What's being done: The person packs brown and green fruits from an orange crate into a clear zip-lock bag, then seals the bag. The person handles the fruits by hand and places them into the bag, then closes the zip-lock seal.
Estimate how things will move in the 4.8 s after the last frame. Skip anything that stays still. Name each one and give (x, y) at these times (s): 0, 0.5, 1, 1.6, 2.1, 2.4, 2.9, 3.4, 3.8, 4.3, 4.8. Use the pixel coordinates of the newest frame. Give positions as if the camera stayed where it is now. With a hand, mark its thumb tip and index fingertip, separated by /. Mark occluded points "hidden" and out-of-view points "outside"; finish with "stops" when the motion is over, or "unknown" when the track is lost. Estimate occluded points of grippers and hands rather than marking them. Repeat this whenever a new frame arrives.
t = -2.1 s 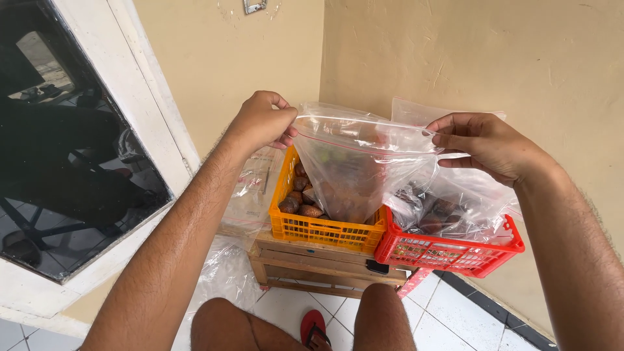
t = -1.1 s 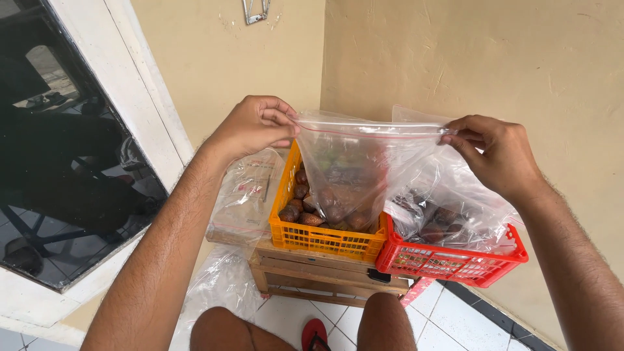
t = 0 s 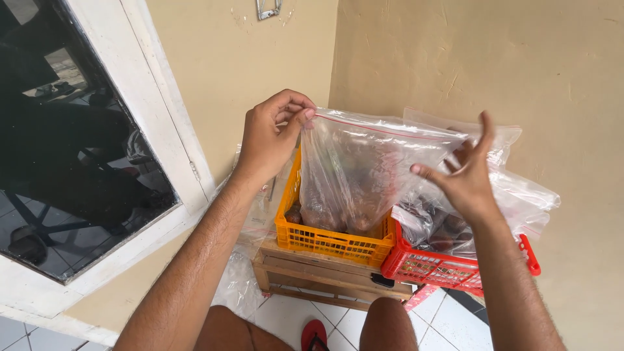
clear zip-lock bag of brown fruits: (359, 168) (341, 209) (340, 216) (372, 211) (367, 201) (352, 210) (328, 214) (339, 215) (343, 217) (351, 216) (349, 219)
left hand: (307, 110)/(312, 111) (322, 218)/(313, 181) (332, 231)/(332, 210) (299, 194)/(297, 180) (304, 172)/(305, 171) (313, 180)/(317, 178) (322, 186)/(325, 187) (320, 183)/(323, 183) (323, 192)/(316, 177) (332, 249)/(327, 230) (360, 203)/(377, 196)
right hand: (410, 169)/(479, 118) (387, 213)/(378, 206) (362, 230)/(353, 222) (450, 216)/(447, 217) (462, 191)/(460, 196) (372, 209)/(380, 188) (335, 191)/(331, 183) (348, 191)/(349, 189) (355, 188)/(356, 186) (360, 192)/(363, 191) (355, 205)/(351, 201)

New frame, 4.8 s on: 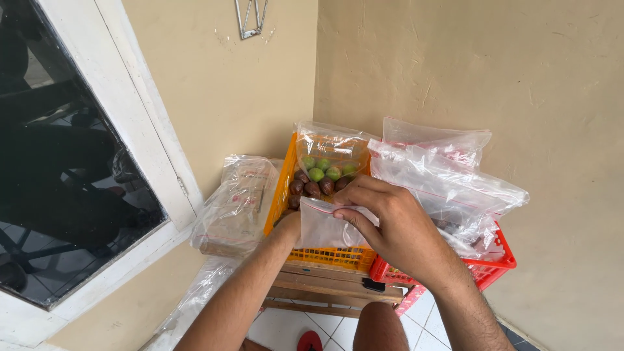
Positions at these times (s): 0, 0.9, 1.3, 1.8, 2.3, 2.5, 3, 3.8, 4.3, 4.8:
clear zip-lock bag of brown fruits: (333, 224) (335, 222) (345, 224) (342, 219) (341, 217) (343, 216) (346, 209) (331, 203) (341, 214) (345, 222)
left hand: (344, 209)/(361, 201) (314, 201)/(318, 196) (310, 197)/(314, 193) (290, 187)/(292, 183) (275, 183)/(279, 182) (270, 181)/(271, 178) (267, 177)/(268, 173) (267, 176)/(270, 173) (263, 186)/(267, 182) (261, 206)/(266, 198)
right hand: (335, 210)/(332, 207) (348, 211)/(346, 202) (379, 209)/(377, 202) (406, 206)/(403, 205) (430, 205)/(429, 206) (439, 204)/(438, 205) (447, 190)/(450, 184) (364, 205)/(359, 223) (435, 217)/(420, 213) (448, 215)/(446, 209)

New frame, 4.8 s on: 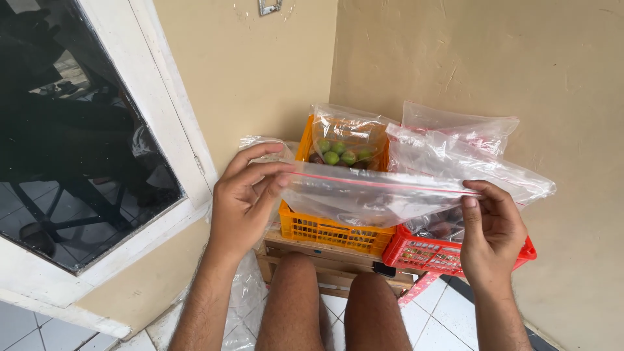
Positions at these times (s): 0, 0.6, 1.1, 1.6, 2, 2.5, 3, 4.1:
clear zip-lock bag of brown fruits: (365, 197) (366, 209) (361, 208) (359, 207) (349, 196) (347, 186) (354, 201) (349, 215)
left hand: (283, 175)/(289, 168) (285, 183)/(294, 182) (300, 209)/(303, 189) (286, 185)/(298, 180) (288, 178)/(295, 165) (294, 152)/(296, 159) (303, 201)/(308, 181) (303, 210)/(304, 209)
right hand: (471, 197)/(469, 190) (464, 202)/(460, 201) (431, 214)/(432, 196) (446, 196)/(435, 193) (422, 193)/(419, 179) (423, 165)/(415, 162) (405, 210)/(405, 195) (401, 216)/(397, 211)

